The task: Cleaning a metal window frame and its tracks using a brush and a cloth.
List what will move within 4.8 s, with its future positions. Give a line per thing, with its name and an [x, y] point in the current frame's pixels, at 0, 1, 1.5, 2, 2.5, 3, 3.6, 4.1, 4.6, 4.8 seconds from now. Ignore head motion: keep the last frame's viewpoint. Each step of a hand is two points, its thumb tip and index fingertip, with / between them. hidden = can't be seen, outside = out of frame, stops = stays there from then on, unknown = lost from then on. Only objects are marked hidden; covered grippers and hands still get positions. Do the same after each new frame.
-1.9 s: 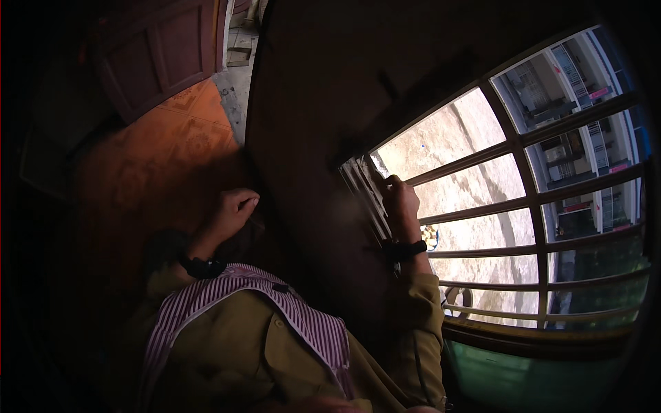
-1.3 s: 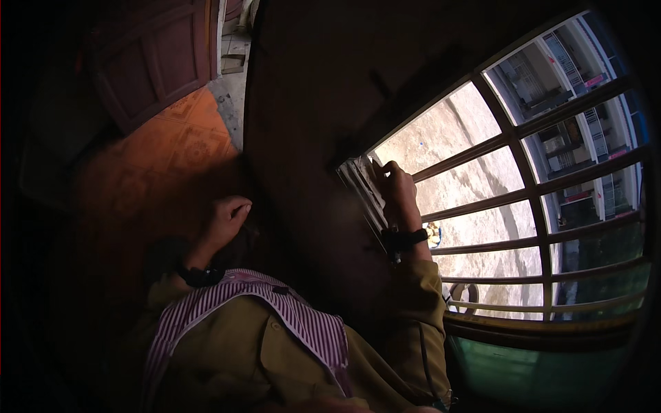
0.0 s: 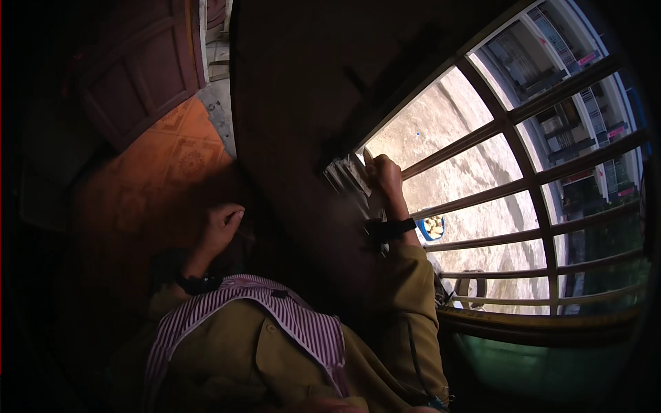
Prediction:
wooden-handled paintbrush: [376, 168] [390, 181] [360, 172] [408, 216] [399, 208] [390, 246] [378, 253] [397, 253] [404, 245] [410, 250]
dark brown cloth: [238, 246] [233, 238] [214, 251] [210, 248] [209, 245] [282, 246] [319, 235] [327, 235] [303, 209] [299, 209]
left hand: [240, 215]/[241, 210] [233, 208]/[236, 203] [209, 216]/[210, 212] [206, 215]/[207, 211] [202, 216]/[204, 212] [290, 224]/[296, 205] [347, 232]/[350, 227] [349, 227]/[351, 223] [330, 212]/[327, 208] [325, 214]/[325, 211]
right hand: [366, 161]/[374, 168] [381, 175]/[384, 178] [343, 169]/[351, 172] [381, 205]/[385, 203] [381, 199]/[385, 198] [374, 236]/[375, 237] [353, 256]/[354, 252] [412, 246]/[406, 240] [422, 239]/[415, 237] [421, 236]/[415, 235]

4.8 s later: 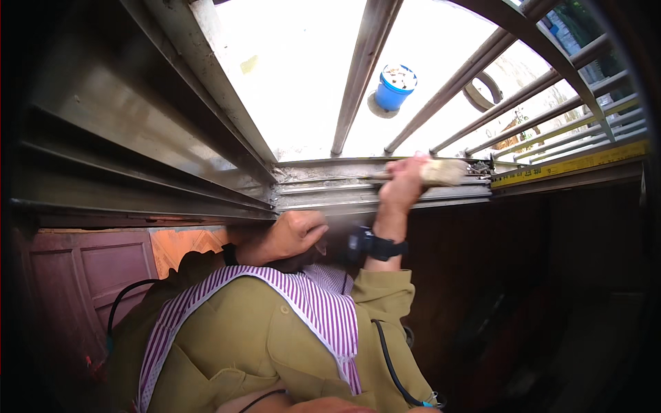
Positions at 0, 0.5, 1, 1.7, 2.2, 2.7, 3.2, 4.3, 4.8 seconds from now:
wooden-handled paintbrush: [421, 173] [447, 177] [418, 189] [274, 189] [271, 186] [269, 189] [270, 190] [278, 187] [282, 188]
dark brown cloth: [302, 255] [297, 258] [300, 253] [314, 236] [317, 239] [319, 241] [322, 241] stops
left hand: [322, 231]/[319, 228] [320, 230]/[318, 226] [323, 226]/[327, 212] [305, 198]/[300, 201] [302, 196]/[297, 201] [301, 199]/[297, 203] [301, 199]/[298, 203] [309, 199]/[306, 205] [311, 198]/[308, 204]
right hand: [418, 150]/[411, 154] [424, 150]/[424, 152] [401, 168]/[395, 168] [415, 232]/[415, 223] [417, 226]/[417, 220] [466, 197]/[465, 193] [470, 169]/[468, 170] [471, 170]/[471, 168] [459, 168]/[458, 165]

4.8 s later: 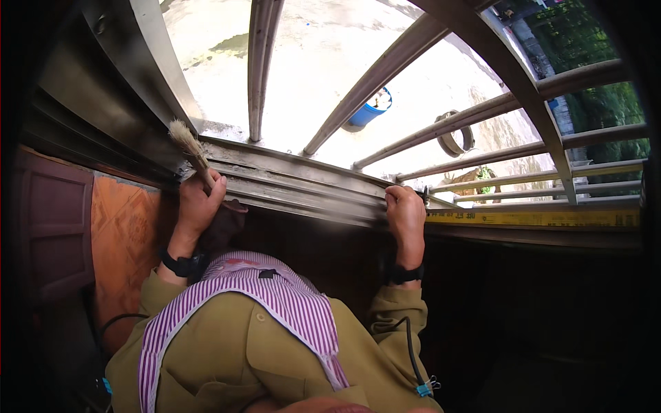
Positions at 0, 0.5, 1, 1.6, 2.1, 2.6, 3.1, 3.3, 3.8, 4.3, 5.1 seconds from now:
wooden-handled paintbrush: [198, 160] [200, 162] [206, 160] [209, 161] [214, 163] [213, 164] [210, 163] [215, 161] [219, 163] [211, 164] [211, 162]
thin metal scraping tool: [388, 196] [380, 192] [368, 190] [294, 183] [315, 184] [290, 175] [312, 186] [295, 182] [297, 179] [251, 163] [311, 185]
left hand: [222, 179]/[218, 184] [223, 179]/[219, 184] [227, 179]/[222, 183] [228, 180]/[222, 184] [232, 184]/[225, 185] [232, 185]/[226, 185] [229, 183]/[223, 185] [234, 184]/[229, 185] [236, 188]/[229, 186] [232, 183]/[227, 184] [231, 183]/[225, 185]
right hand: [390, 194]/[390, 190] [398, 188]/[394, 184] [372, 184]/[379, 186] [304, 184]/[305, 181] [325, 187]/[326, 186] [307, 178]/[308, 177] [329, 184]/[330, 185] [315, 185]/[316, 186] [314, 185]/[315, 183] [265, 166]/[266, 163] [322, 192]/[325, 189]

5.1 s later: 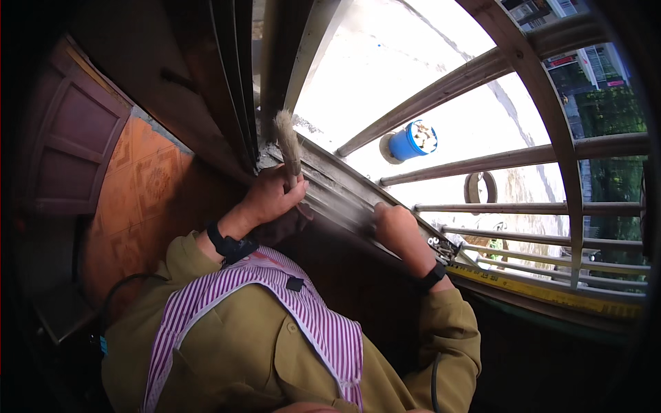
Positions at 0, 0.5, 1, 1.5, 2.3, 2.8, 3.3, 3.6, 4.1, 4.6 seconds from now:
wooden-handled paintbrush: [291, 157] [294, 153] [303, 171] [286, 174] [291, 171] [294, 167] [292, 166] [295, 167] [288, 171] [291, 170]
dark brown cloth: [285, 223] [282, 225] [285, 237] [305, 237] stops
thin metal scraping tool: [370, 211] [354, 195] [352, 192] hidden hidden hidden hidden [357, 187] [372, 196] [341, 181]
right hand: [379, 221]/[382, 218] [368, 203]/[371, 203] [368, 200]/[367, 197] [349, 200]/[359, 194] [362, 201]/[366, 194] [338, 176]/[343, 172] [310, 162]/[313, 160] [372, 192]/[372, 190] [378, 202]/[383, 201] [344, 174]/[348, 170]

